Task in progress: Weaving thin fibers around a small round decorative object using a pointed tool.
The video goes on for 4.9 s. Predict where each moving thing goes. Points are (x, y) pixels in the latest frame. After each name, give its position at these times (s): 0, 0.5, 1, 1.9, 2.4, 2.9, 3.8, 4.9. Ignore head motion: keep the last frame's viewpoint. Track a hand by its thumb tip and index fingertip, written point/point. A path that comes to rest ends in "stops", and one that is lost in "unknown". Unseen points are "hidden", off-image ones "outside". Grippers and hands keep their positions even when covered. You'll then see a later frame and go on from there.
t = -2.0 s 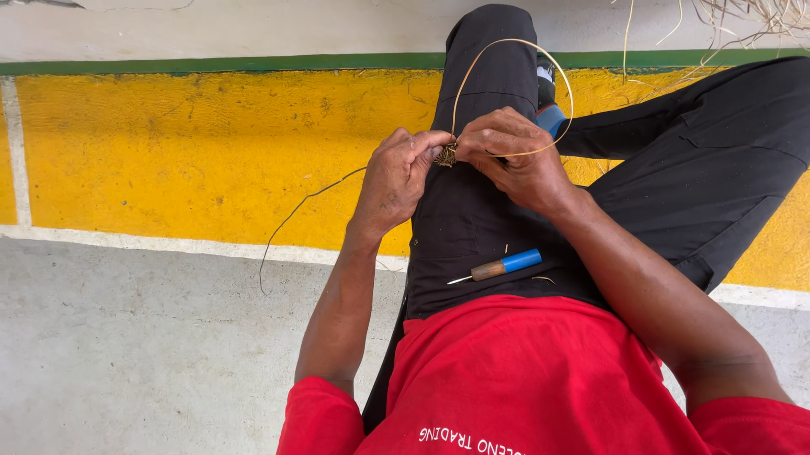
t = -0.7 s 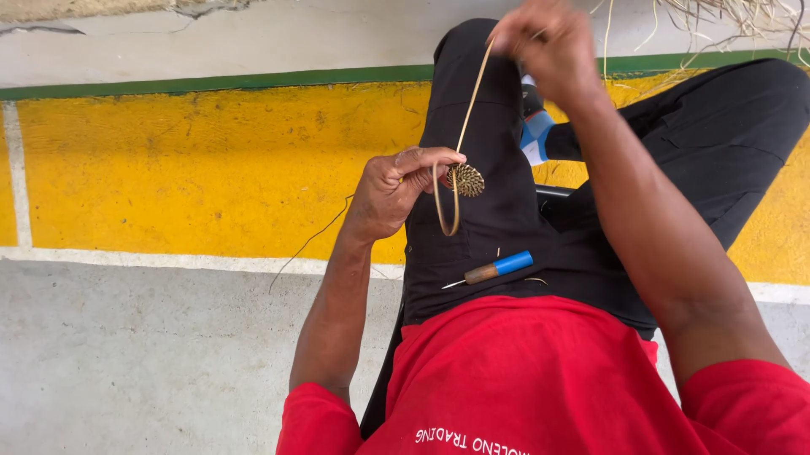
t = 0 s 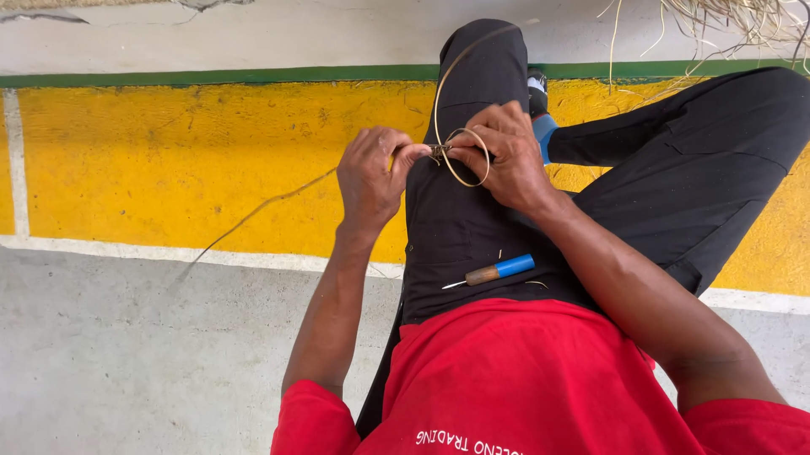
small round woven disc: (438, 152) (438, 150) (441, 151) (450, 153) (448, 157) (450, 153) (444, 150) (456, 149)
light tan fiber strand: (443, 133) (456, 126) (458, 120) (453, 143) (453, 117) (454, 77) (518, 62) (503, 200)
left hand: (424, 145)/(404, 148) (423, 150)/(430, 144) (434, 147)/(439, 141) (447, 151)/(457, 141) (444, 149)/(458, 140) (435, 146)/(447, 137) (438, 146)/(446, 129) (449, 156)/(459, 142)
right hand: (453, 155)/(456, 147) (456, 150)/(459, 141) (453, 146)/(460, 138) (458, 114)/(453, 92) unknown

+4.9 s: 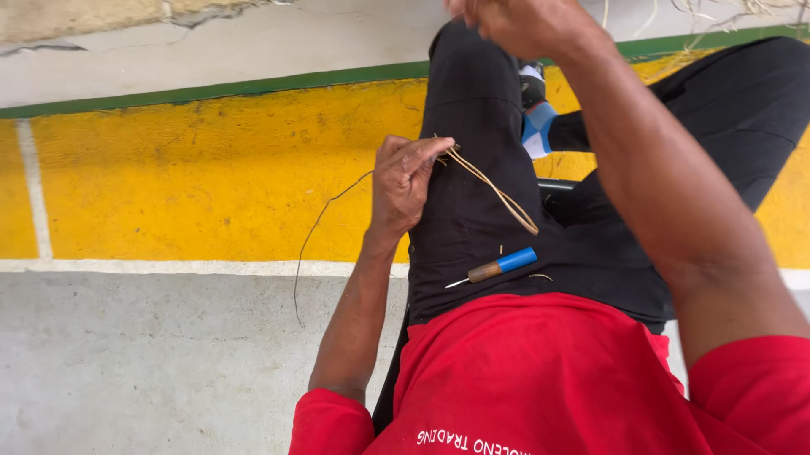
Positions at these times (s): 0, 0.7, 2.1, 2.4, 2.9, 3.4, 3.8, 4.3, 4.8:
small round woven disc: (447, 150) (432, 152) (432, 155) (430, 155) (431, 154) (430, 147) stops
blue-handled awl: (496, 267) (496, 267) (496, 267) (496, 267) (496, 267) (496, 280) (490, 180) (469, 178) (467, 178)
light tan fiber strand: (500, 196) (456, 168) (411, 62) (476, 22) (452, 33) (398, 91) (403, 79) (477, 37) (429, 47)
left hand: (440, 158)/(449, 143) (425, 147)/(432, 134) (416, 153)/(425, 143) (416, 148)/(422, 137) (422, 149)/(422, 137) (427, 148)/(418, 139) (434, 151)/(422, 146) stops
right hand: (464, 39)/(446, 40) (447, 75)/(435, 68) (483, 22)/(490, 2) (455, 145)/(458, 130) (446, 145)/(444, 136) (502, 292)/(494, 267) (491, 192)/(471, 157) (464, 174)/(448, 156) (462, 163)/(442, 151)

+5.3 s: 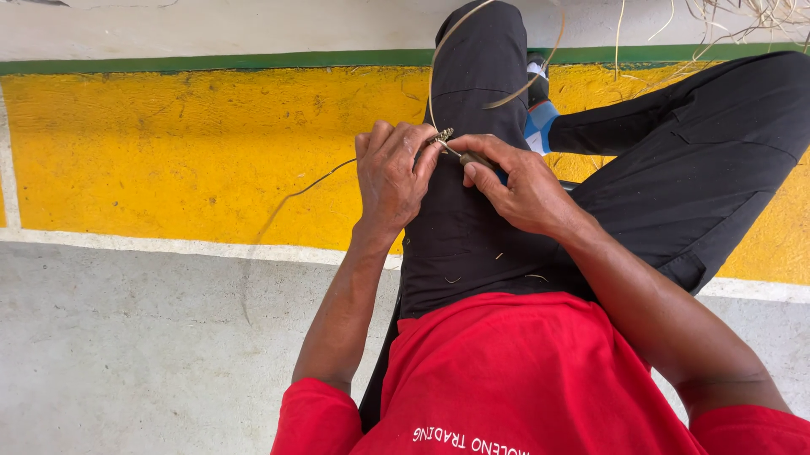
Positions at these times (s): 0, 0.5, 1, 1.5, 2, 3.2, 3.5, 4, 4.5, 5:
blue-handled awl: (475, 166) (471, 159) (475, 167) (478, 174) (481, 173) (469, 270) (482, 268) stops
light tan fiber strand: (453, 25) (517, 92) (496, 67) (502, 81) (500, 93) (508, 47) (517, 91) (522, 87) (520, 85) (527, 107)
left hand: (440, 144)/(433, 131) (432, 146)/(423, 126) (446, 144)/(444, 134) (451, 152)/(447, 142) (452, 154)/(449, 141) (441, 142)/(432, 128) (443, 152)/(436, 139) (424, 144)/(405, 140) (431, 140)/(428, 131) (441, 141)/(446, 134)
right hand: (467, 170)/(453, 142) (468, 154)/(452, 141) (476, 162)/(455, 141) (474, 165)/(456, 150) (472, 178)/(457, 149) (468, 273)/(459, 246) (458, 154)/(460, 135) (455, 147)/(454, 136) (452, 148)/(452, 137) (459, 118)/(458, 108)

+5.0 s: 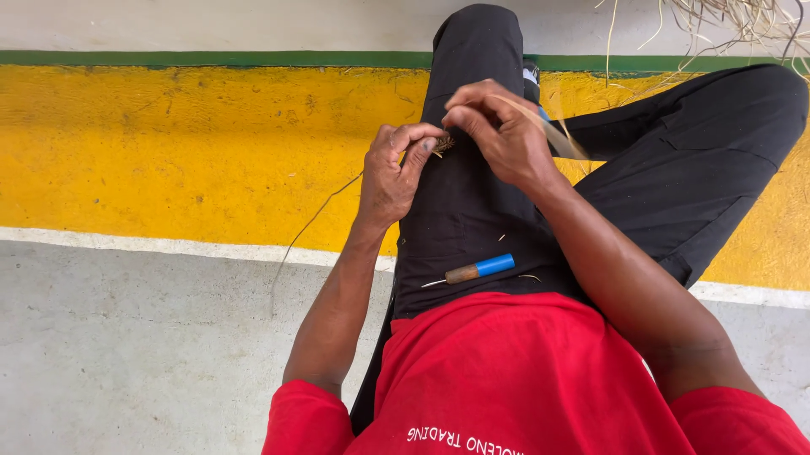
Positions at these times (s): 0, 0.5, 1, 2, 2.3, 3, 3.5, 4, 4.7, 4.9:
light tan fiber strand: (519, 107) (476, 81) (450, 57) (493, 219) (479, 246) (474, 176) (462, 124) (443, 37) (493, 51) (511, 80)
left hand: (434, 140)/(439, 133) (435, 140)/(440, 132) (428, 136)/(437, 126) (433, 141)/(440, 129) (436, 147)/(443, 134) (437, 142)/(443, 132) (439, 143)/(449, 134) (428, 136)/(439, 128) (431, 135)/(438, 120) (429, 136)/(440, 112)
right hand: (451, 117)/(451, 107) (536, 31)/(524, 42) (581, 34)/outside (459, 135)/(453, 123) (440, 130)/(432, 123) (437, 102)/(439, 105) unknown

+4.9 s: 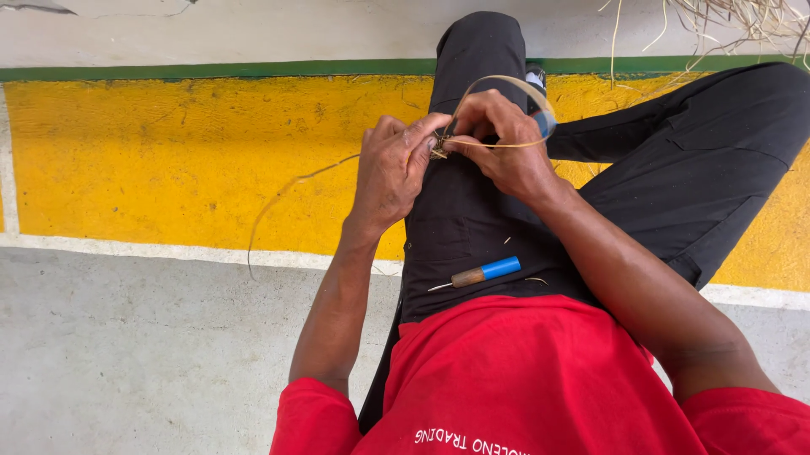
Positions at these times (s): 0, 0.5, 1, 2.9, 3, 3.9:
light tan fiber strand: (519, 83) (527, 62) (497, 110) hidden (450, 55) (516, 83)
left hand: (437, 140)/(448, 116) (432, 141)/(434, 135) (436, 147)/(439, 141) (432, 137)/(438, 130) (432, 138)/(442, 131) (441, 137)/(449, 123)
right hand: (449, 145)/(454, 133) (465, 128)/(463, 118) (455, 85)/(455, 75) unknown

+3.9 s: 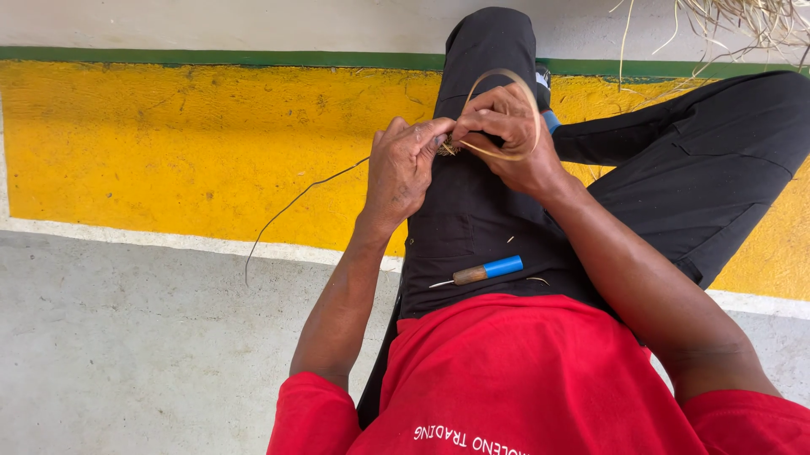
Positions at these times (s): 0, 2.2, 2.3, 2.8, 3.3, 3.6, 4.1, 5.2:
light tan fiber strand: (521, 83) (450, 41) (442, 38) (498, 19) (518, 29) (519, 17) (524, 49) (456, 114)
left hand: (445, 135)/(454, 121) (436, 125)/(444, 119) (436, 127)/(444, 119) (435, 124)/(449, 113) (438, 129)/(451, 112) (437, 124)/(449, 112) (441, 130)/(455, 114) (432, 123)/(440, 110)
right hand: (457, 143)/(458, 136) outside (513, 26)/(526, 2) (456, 134)/(459, 129) (461, 134)/(458, 125) (477, 121)/(475, 116) (460, 137)/(461, 130) (473, 21)/(475, 13)

